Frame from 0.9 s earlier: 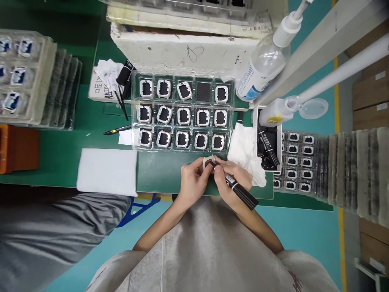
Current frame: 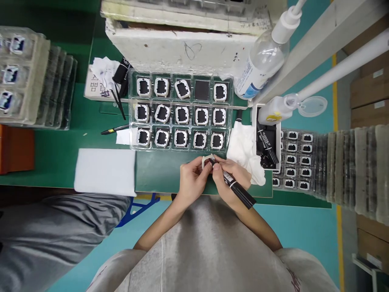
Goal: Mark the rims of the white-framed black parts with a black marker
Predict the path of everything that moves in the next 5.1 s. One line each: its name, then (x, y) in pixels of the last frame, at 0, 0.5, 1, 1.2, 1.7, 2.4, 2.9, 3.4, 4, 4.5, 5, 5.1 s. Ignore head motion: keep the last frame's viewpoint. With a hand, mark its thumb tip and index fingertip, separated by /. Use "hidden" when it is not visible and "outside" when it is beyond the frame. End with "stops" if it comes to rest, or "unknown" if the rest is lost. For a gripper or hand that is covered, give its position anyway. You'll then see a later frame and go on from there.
black marker: (236, 188) (238, 188) (241, 189) (241, 190) (243, 190) (249, 195) (249, 197) (249, 197) (249, 198) (248, 197) (242, 190) (239, 188)
white-framed black part: (208, 162) (208, 162) (208, 162) (206, 162) (209, 163) (203, 164) (200, 149) (206, 89) (204, 89) stops
white-framed black part: (220, 92) (220, 92) (220, 92) (220, 92) (220, 92) (220, 92) (220, 92) (220, 92) (225, 89) (200, 142) (207, 155) (209, 156)
left hand: (213, 162)/(210, 170) (213, 162)/(214, 165) (216, 162)/(217, 163) (215, 161)/(213, 168) (217, 162)/(215, 169) (210, 162)/(212, 167) (209, 149)/(206, 145) (208, 89)/(201, 97) (215, 86)/(214, 91) (198, 134)/(195, 134) (216, 157)/(214, 155) (218, 158)/(216, 155)
right hand: (217, 164)/(216, 169) (217, 165)/(217, 170) (219, 167)/(219, 172) (221, 168)/(221, 172) (223, 168)/(224, 171) (230, 173)/(233, 175) (232, 174)/(234, 178) (231, 172)/(234, 180) (231, 173)/(233, 178) (232, 172)/(232, 177) (223, 168)/(224, 171) (221, 166)/(221, 169)

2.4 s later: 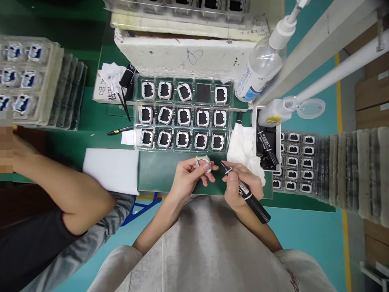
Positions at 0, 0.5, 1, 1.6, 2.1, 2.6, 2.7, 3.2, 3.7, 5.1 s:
black marker: (247, 195) (248, 197) (247, 197) (248, 197) (247, 197) (240, 190) (238, 188) (237, 187) (238, 186) (239, 184)
white-framed black part: (204, 164) (200, 150) (207, 92) (205, 92) stops
white-framed black part: (221, 95) (221, 95) (221, 95) (225, 92) (201, 143) (208, 156) (209, 157) (212, 159) stops
left hand: (210, 162)/(212, 167) (209, 149)/(206, 146) (209, 92)/(202, 100) (215, 89)/(215, 94) (198, 135)/(196, 135) (216, 158)/(214, 155) (218, 159)/(216, 156) (216, 160)/(217, 160) (217, 160)/(218, 161) (216, 160)/(217, 164)
right hand: (230, 173)/(232, 175) (231, 174)/(233, 178) (230, 173)/(233, 180) (230, 173)/(232, 178) (232, 172)/(231, 177) (223, 168)/(223, 171) (221, 166)/(221, 169) (220, 163)/(219, 165) stops

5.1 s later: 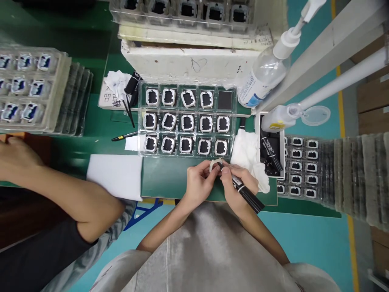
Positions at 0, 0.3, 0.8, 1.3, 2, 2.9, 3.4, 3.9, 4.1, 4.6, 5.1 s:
black marker: (244, 191) (244, 192) (243, 192) (244, 192) (244, 192) (240, 197) stops
right hand: (225, 168)/(223, 171) (225, 169)/(224, 173) (225, 169)/(223, 172) (225, 169)/(224, 172) (225, 169)/(224, 173) (222, 171)/(220, 174) (222, 170)/(222, 174) (222, 170)/(222, 174) stops

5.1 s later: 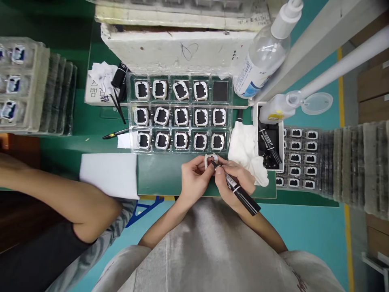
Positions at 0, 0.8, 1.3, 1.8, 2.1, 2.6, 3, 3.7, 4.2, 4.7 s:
black marker: (239, 191) (237, 198) (249, 204) (246, 206) (250, 208) (266, 224) (289, 210) (287, 211) (286, 209) (300, 213)
white-framed black part: (201, 90) (201, 90) (201, 90) (201, 90) (201, 90) (201, 90) (204, 95) outside outside outside
white-framed black part: (211, 161) (208, 160) (214, 121) (224, 90) (233, 89) (233, 89) (234, 97) outside outside outside
clear plastic tray of parts: (181, 114) (181, 114) (181, 114) (181, 114) (181, 114) (184, 118) (177, 120) outside outside outside
left hand: (219, 165)/(218, 161) (216, 163)/(213, 162) (221, 125)/(207, 116) (220, 91)/(217, 95) (199, 148)/(199, 147) (179, 155)/(182, 152) (164, 155)/(169, 154) (133, 12)/(132, 10) (167, 2)/(166, 0) (172, 22)/outside
right hand: (218, 168)/(219, 172) (217, 174)/(217, 177) (230, 179)/(235, 182) (229, 180)/(233, 186) (233, 183)/(236, 188) (246, 193)/(254, 202) (277, 181)/(279, 184) (273, 181)/(282, 187) (276, 180)/(278, 183) (292, 186)/(301, 186)

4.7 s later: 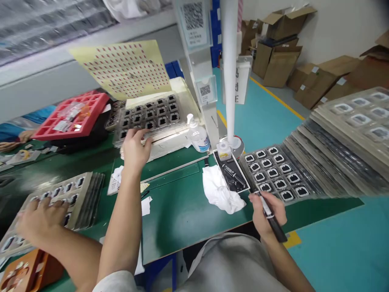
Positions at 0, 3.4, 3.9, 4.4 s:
black marker: (270, 217) (271, 244) (276, 232) (226, 223)
clear plastic tray of parts: (275, 174) (257, 200) (190, 206) hidden
white-framed black part: hidden (257, 272) (159, 255) hidden
left hand: (150, 139)/(147, 131) (229, 237)/(232, 219) (140, 214)/(158, 208) unknown
right hand: (254, 196)/(261, 193) (269, 232)/(264, 232) (253, 210)/(261, 208) (215, 206)/(213, 205)

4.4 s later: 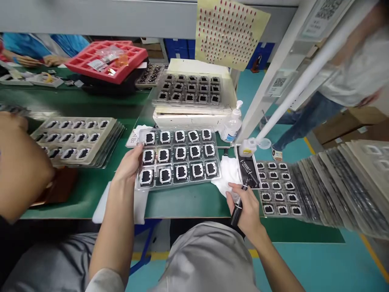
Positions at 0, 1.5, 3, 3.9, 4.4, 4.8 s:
black marker: (238, 209) (205, 188) (224, 197) (220, 196) stops
white-framed black part: hidden (160, 168) (205, 188) (201, 183) stops
right hand: (230, 192)/(230, 190) (203, 176)/(201, 175) (210, 187)/(213, 188) (207, 186)/(209, 187) stops

